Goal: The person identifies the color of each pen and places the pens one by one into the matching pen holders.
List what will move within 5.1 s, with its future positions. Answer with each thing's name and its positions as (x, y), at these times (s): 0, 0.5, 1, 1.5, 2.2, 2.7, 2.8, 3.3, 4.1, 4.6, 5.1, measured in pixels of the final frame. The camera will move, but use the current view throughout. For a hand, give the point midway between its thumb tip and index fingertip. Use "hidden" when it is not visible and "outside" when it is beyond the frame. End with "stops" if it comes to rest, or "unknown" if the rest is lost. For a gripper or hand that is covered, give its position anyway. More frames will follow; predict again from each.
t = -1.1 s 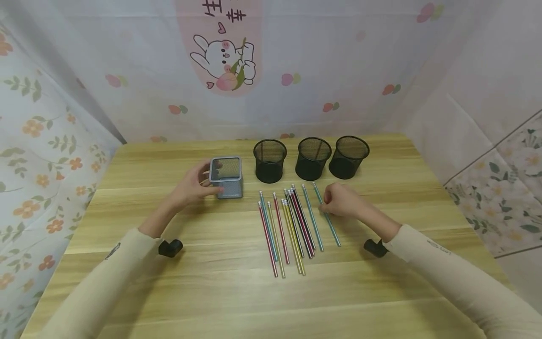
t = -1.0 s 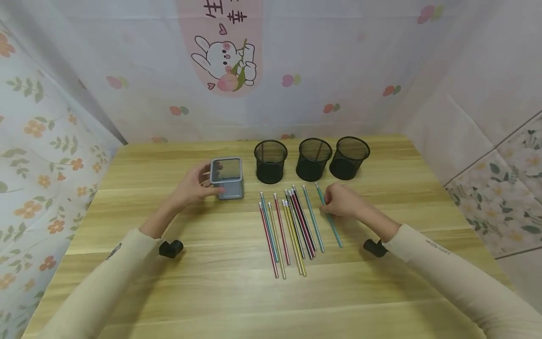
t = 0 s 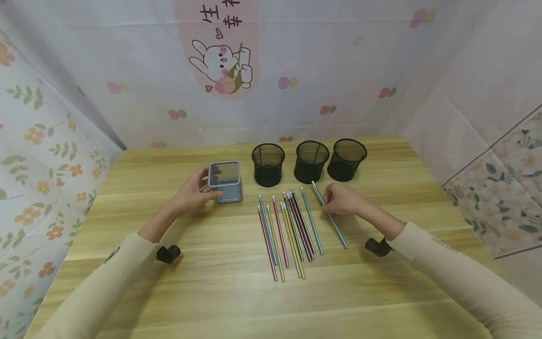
teal pencil: (329, 215) (333, 207) (339, 190) (344, 178) (350, 160) (358, 142) (360, 138) (367, 126) (372, 123) (358, 141) (345, 150)
right hand: (329, 208) (333, 200) (341, 185) (346, 174) (354, 155) (363, 138) (365, 134) (372, 122) (376, 121) (363, 138) (350, 149)

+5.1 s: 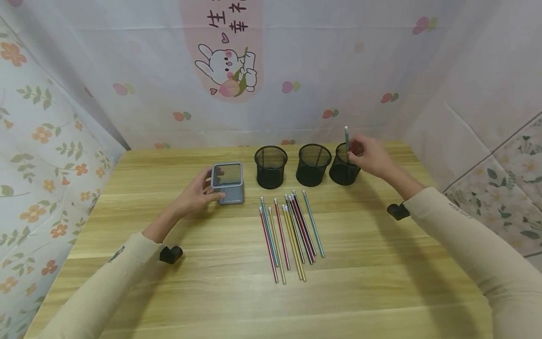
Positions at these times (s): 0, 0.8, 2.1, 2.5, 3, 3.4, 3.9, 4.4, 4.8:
right hand: (352, 152) (350, 154) (346, 155) (335, 166) (326, 187) (320, 199) (317, 206) (313, 208) (314, 210)

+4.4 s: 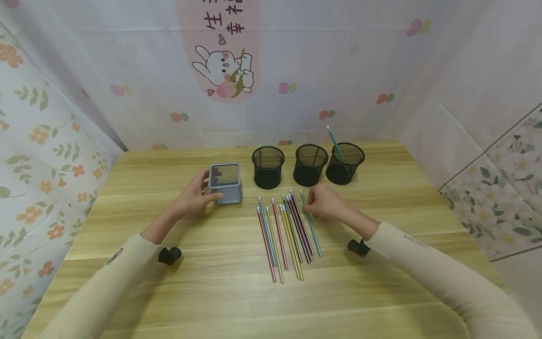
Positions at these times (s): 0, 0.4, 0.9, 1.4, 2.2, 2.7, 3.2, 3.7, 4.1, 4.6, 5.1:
teal pencil: (311, 223) (312, 223) (314, 222) (315, 223) (321, 209) (331, 185) (342, 161) (357, 130) (357, 123) (353, 131) (346, 146)
right hand: (310, 208) (311, 210) (311, 210) (312, 209) (319, 193) (331, 172) (344, 148) (361, 118) (361, 113) (357, 122) (349, 136)

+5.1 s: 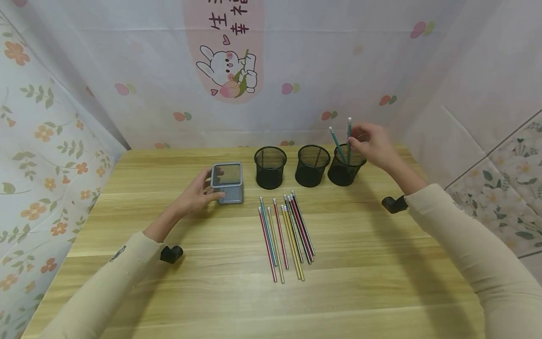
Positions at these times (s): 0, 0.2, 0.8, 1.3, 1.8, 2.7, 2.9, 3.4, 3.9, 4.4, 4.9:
right hand: (352, 137) (349, 142) (345, 148) (346, 149) (347, 150) (318, 170) (315, 174) (311, 190) (305, 207) (302, 210) (306, 212)

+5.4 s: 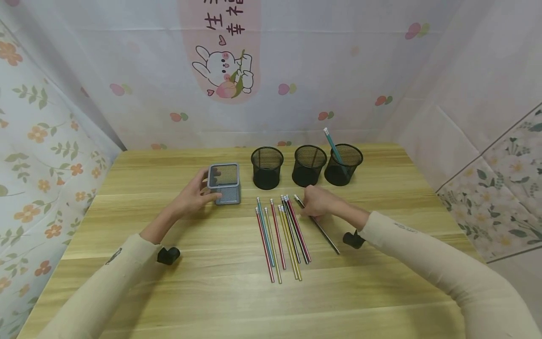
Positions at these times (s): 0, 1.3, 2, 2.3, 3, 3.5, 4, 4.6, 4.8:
black pencil: (317, 224) (325, 199) (319, 171) (323, 157) (328, 133) (327, 130) (319, 148) (312, 157) (312, 157)
right hand: (312, 212) (322, 186) (325, 161) (331, 147) (336, 125) (335, 125) (327, 141) (319, 151) (318, 151)

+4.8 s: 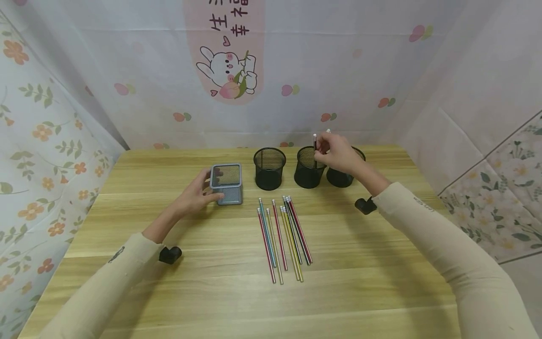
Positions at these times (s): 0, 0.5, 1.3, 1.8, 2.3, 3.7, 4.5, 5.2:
black pencil: (315, 158) (302, 154) stops
red pencil: (301, 230) (301, 230) (301, 230) (301, 230) (301, 230) (305, 229) (308, 225) (306, 209)
right hand: (320, 152) (320, 154) (309, 168) (307, 187) (304, 196) (301, 214) (303, 210) (300, 192)

